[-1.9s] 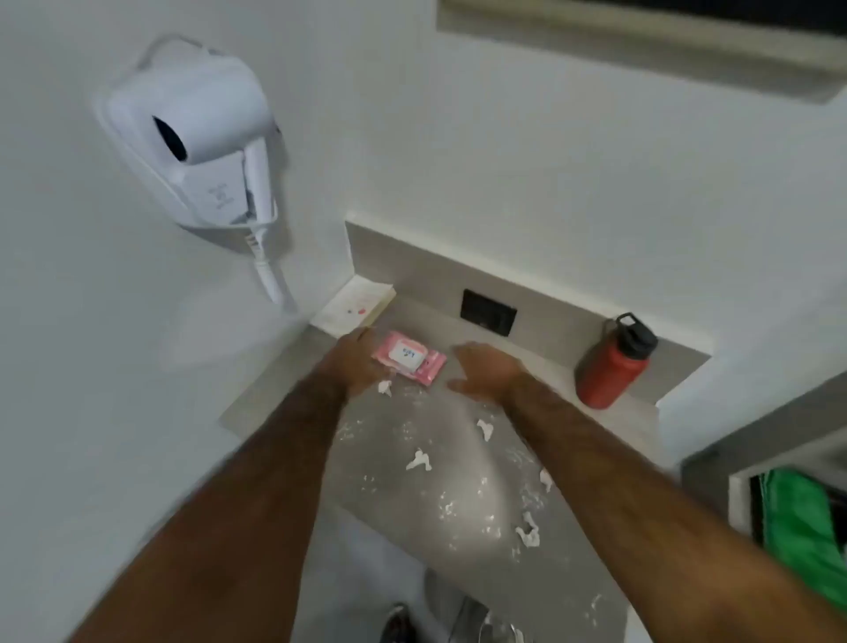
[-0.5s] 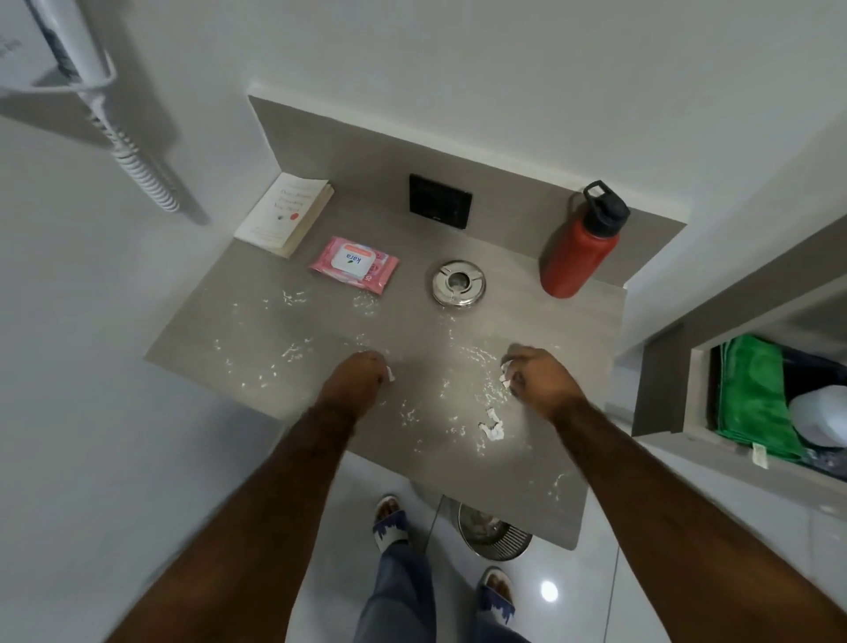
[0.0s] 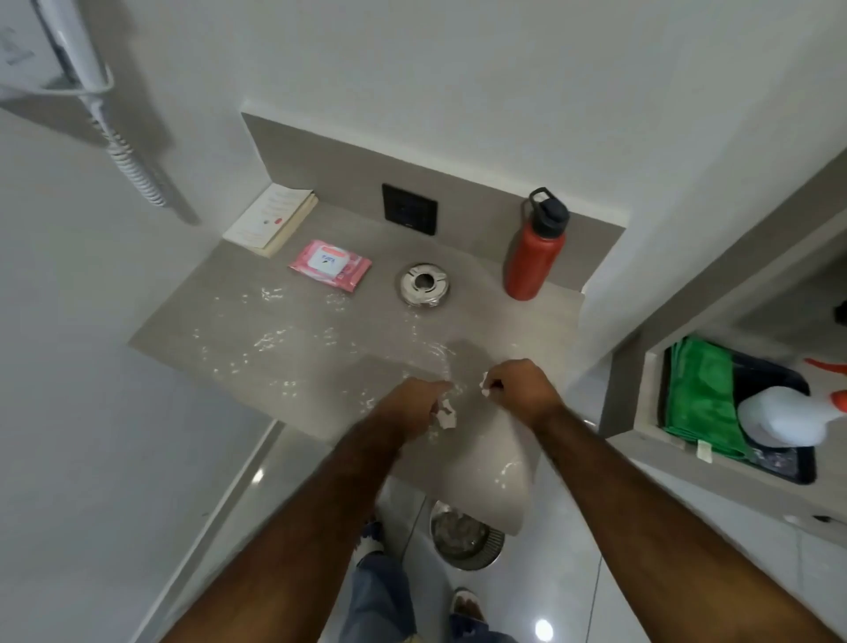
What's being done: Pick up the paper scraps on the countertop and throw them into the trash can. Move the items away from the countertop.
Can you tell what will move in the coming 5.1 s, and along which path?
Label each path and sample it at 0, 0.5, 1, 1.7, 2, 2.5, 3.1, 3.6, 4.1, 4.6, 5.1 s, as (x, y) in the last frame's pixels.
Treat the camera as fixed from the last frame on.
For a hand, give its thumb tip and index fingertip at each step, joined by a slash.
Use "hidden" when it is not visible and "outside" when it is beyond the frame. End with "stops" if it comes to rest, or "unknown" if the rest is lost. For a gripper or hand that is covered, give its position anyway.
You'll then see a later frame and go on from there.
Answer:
white paper scrap: (486, 386) (549, 456) hidden hidden hidden hidden hidden hidden hidden hidden hidden
white paper scrap: (446, 415) (480, 455) hidden hidden hidden hidden hidden hidden hidden hidden hidden
pink wet wipes pack: (331, 265) (331, 265) (331, 265) (331, 265) (331, 265) (331, 265) (331, 265) (346, 272) (295, 202) (284, 192) (284, 192)
round steel ashtray: (423, 284) (423, 284) (423, 284) (423, 284) (423, 284) (423, 284) (423, 284) (423, 284) (423, 284) (423, 284) (345, 233)
left hand: (431, 413)/(451, 385) (475, 459)/(479, 456) (486, 579)/(484, 572) (466, 540)/(464, 523) (479, 562)/(450, 526) (413, 497)/(387, 458) (350, 348)/(331, 320) (342, 295)/(353, 253) (286, 217)/(296, 190) (353, 240)/(364, 221) (346, 255)/(349, 239)
right hand: (493, 392)/(485, 389) (544, 458)/(536, 455) (532, 566)/(526, 565) (488, 541)/(492, 522) (512, 561)/(526, 524) (504, 447)/(518, 401) (421, 342)/(461, 312) (430, 343)/(464, 322) stops

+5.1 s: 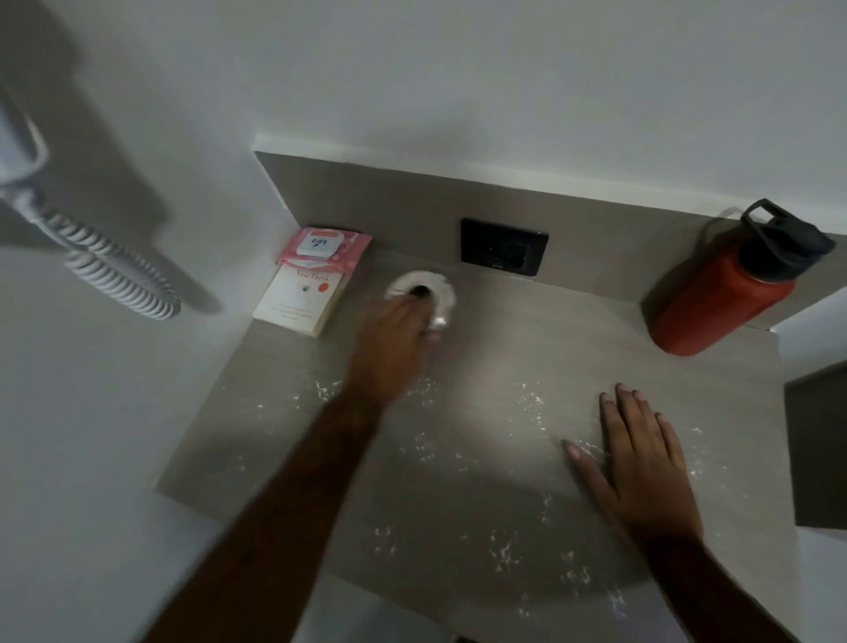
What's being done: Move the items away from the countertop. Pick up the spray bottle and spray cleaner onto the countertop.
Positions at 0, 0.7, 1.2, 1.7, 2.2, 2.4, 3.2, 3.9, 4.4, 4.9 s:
round steel ashtray: (421, 298) (283, 296) stops
red water bottle with black cap: (731, 285) (731, 285) (744, 269) (469, 274) (365, 222) (376, 228) stops
spray bottle with yellow nozzle: outside outside outside outside outside outside outside outside outside (625, 484)
left hand: (430, 332)/(428, 306) (424, 336)/(400, 302) (789, 318)/(718, 268) (515, 292)/(468, 262) (408, 230)/(356, 222) (460, 313)/(401, 314) outside outside (737, 512)/(709, 456) (326, 498)/(298, 469)
right hand: (575, 446)/(609, 397) (568, 451)/(609, 395) (656, 446)/(713, 408) (656, 447)/(714, 412) (654, 446)/(711, 410) (653, 446)/(714, 409) outside outside outside (581, 476)/(535, 443)

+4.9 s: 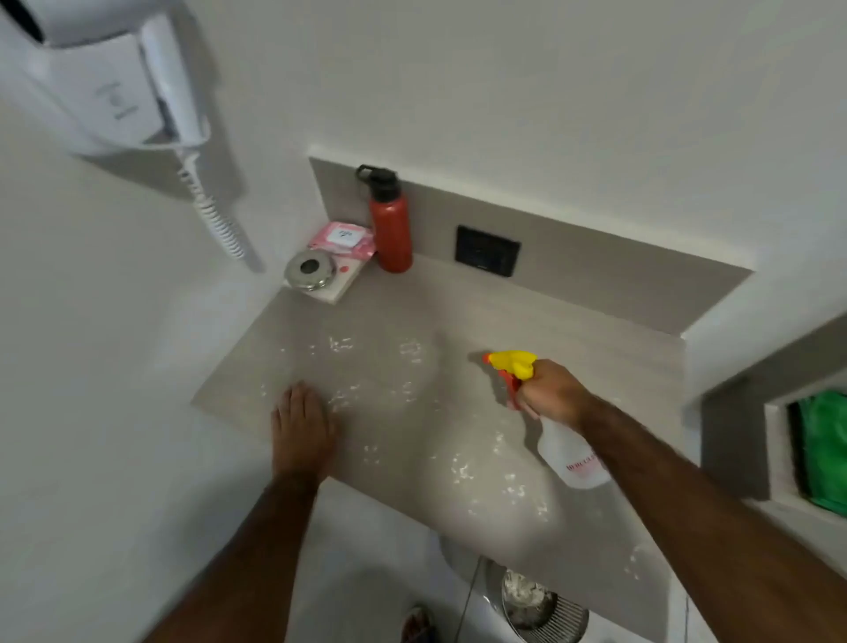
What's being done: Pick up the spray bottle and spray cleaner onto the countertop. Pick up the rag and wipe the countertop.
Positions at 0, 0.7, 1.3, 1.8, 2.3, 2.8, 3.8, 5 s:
spray bottle with yellow nozzle: (556, 424) (459, 457) (587, 447) (515, 440) (598, 486) (555, 483) outside outside
green cleaning rag: (824, 448) (824, 448) (824, 448) (824, 448) (824, 448) (824, 448) (824, 448) (835, 462)
left hand: (333, 407)/(310, 393) (314, 392)/(284, 375) (312, 394)/(284, 376) (313, 393)/(283, 376) (310, 393)/(284, 376) (315, 394)/(285, 374) outside/(827, 412) (830, 435)/(829, 392)
right hand: (519, 396)/(492, 382) (395, 415)/(393, 413) (543, 412)/(546, 410) (457, 404)/(472, 406) (545, 449)/(566, 461) (536, 434)/(511, 403) outside outside

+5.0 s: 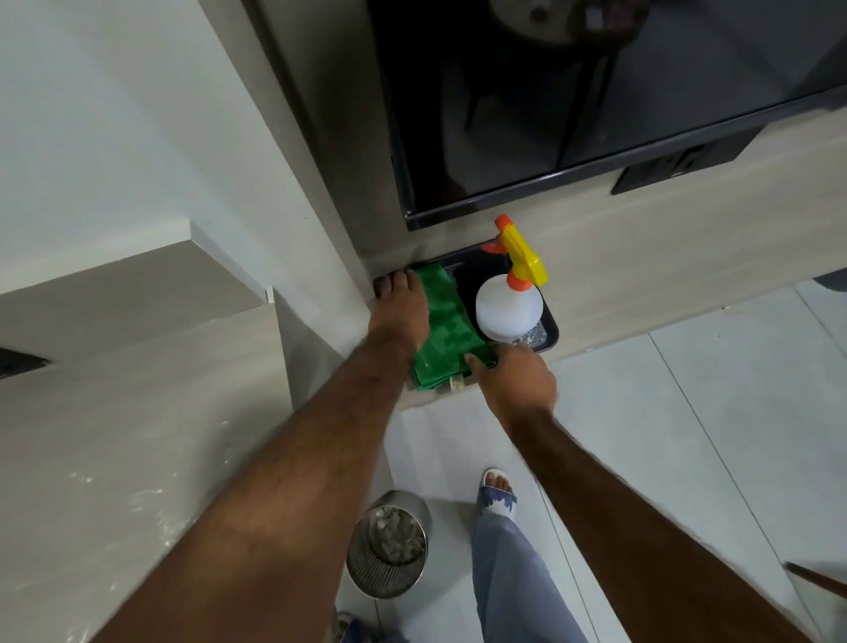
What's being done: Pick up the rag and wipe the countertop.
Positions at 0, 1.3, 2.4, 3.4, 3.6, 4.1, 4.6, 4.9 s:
green cleaning rag: (442, 327) (21, 586) outside outside outside outside outside outside
left hand: (419, 312)/(403, 272) outside/(8, 566) outside outside outside outside outside outside
right hand: (470, 353)/(491, 356) (50, 531)/(40, 535) (1, 465)/(55, 417) (26, 464)/(63, 409) (32, 462)/(65, 407) (32, 464)/(63, 408) stops

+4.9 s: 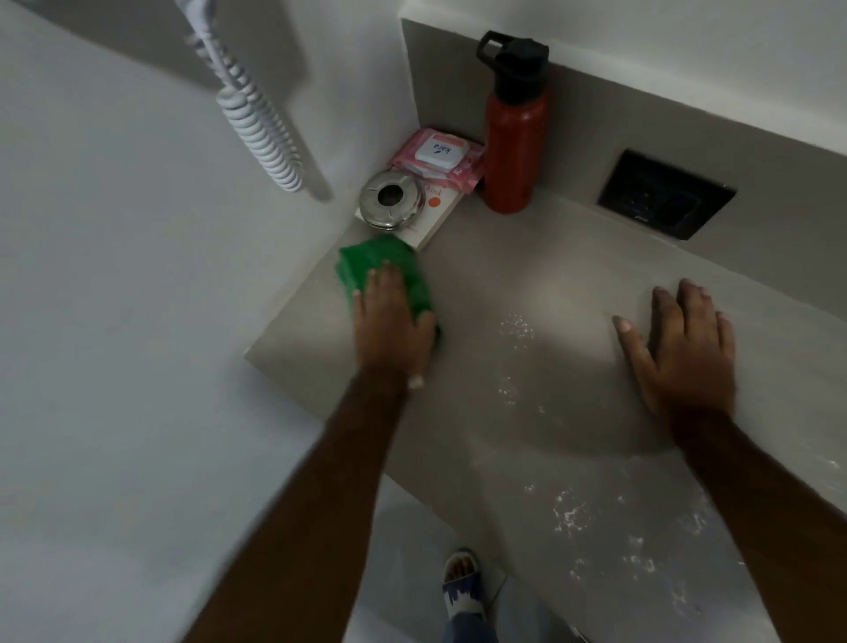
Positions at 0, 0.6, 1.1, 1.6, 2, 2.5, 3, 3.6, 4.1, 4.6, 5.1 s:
green cleaning rag: (386, 289) (361, 309) (384, 323) (442, 411) (640, 386) (606, 332) (616, 365) (836, 427) (840, 561) (756, 524) (756, 418)
left hand: (420, 312)/(388, 270) (400, 341)/(364, 300) (437, 345)/(385, 314) (470, 452)/(444, 392) (674, 430)/(644, 363) (650, 365)/(603, 317) (662, 392)/(608, 340) (633, 380)/(602, 325) (540, 340)/(521, 293) (531, 340)/(519, 294) (408, 353)/(394, 312)
right hand: (627, 321)/(666, 291) (627, 323)/(666, 292) (775, 367)/(818, 333) (778, 364)/(819, 328) (787, 362)/(816, 326) outside outside (766, 390)/(808, 342) (760, 514)/(805, 470) (688, 487)/(744, 445) (696, 379)/(748, 348)

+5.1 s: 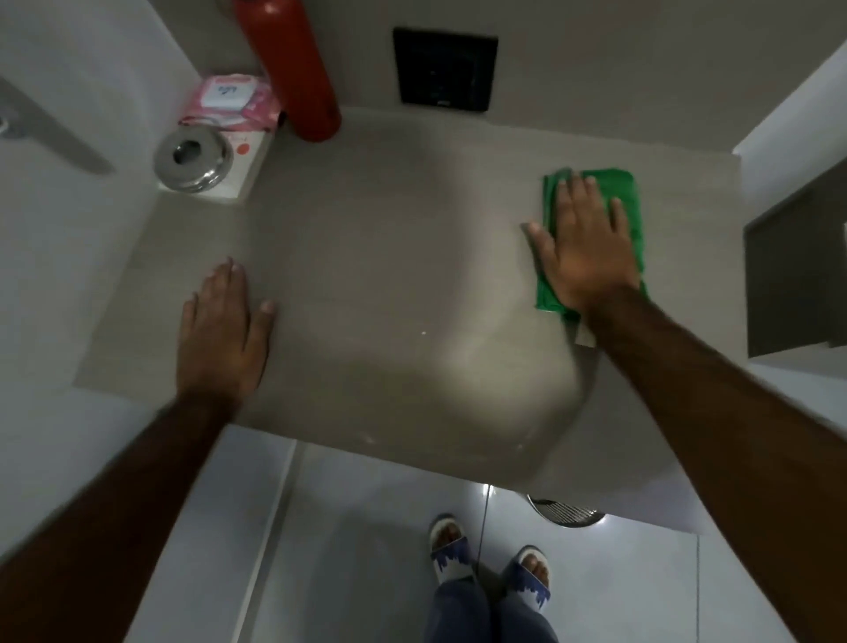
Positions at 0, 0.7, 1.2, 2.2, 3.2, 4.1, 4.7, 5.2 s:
green cleaning rag: (592, 241) (516, 343) (679, 410) (732, 491) (664, 378) (594, 239) (412, 256) (431, 236)
left hand: (263, 305)/(234, 271) (259, 308)/(236, 270) (259, 306)/(234, 270) (438, 327)/(413, 284) (413, 336)/(392, 290) (277, 331)/(227, 300) (279, 330)/(230, 297) (271, 330)/(230, 300)
right hand: (534, 225)/(567, 186) (452, 327)/(488, 278) (624, 381)/(657, 335) (735, 409)/(734, 380) (593, 359)/(625, 309) (529, 212)/(573, 182) (330, 257)/(360, 207) (362, 231)/(386, 186)

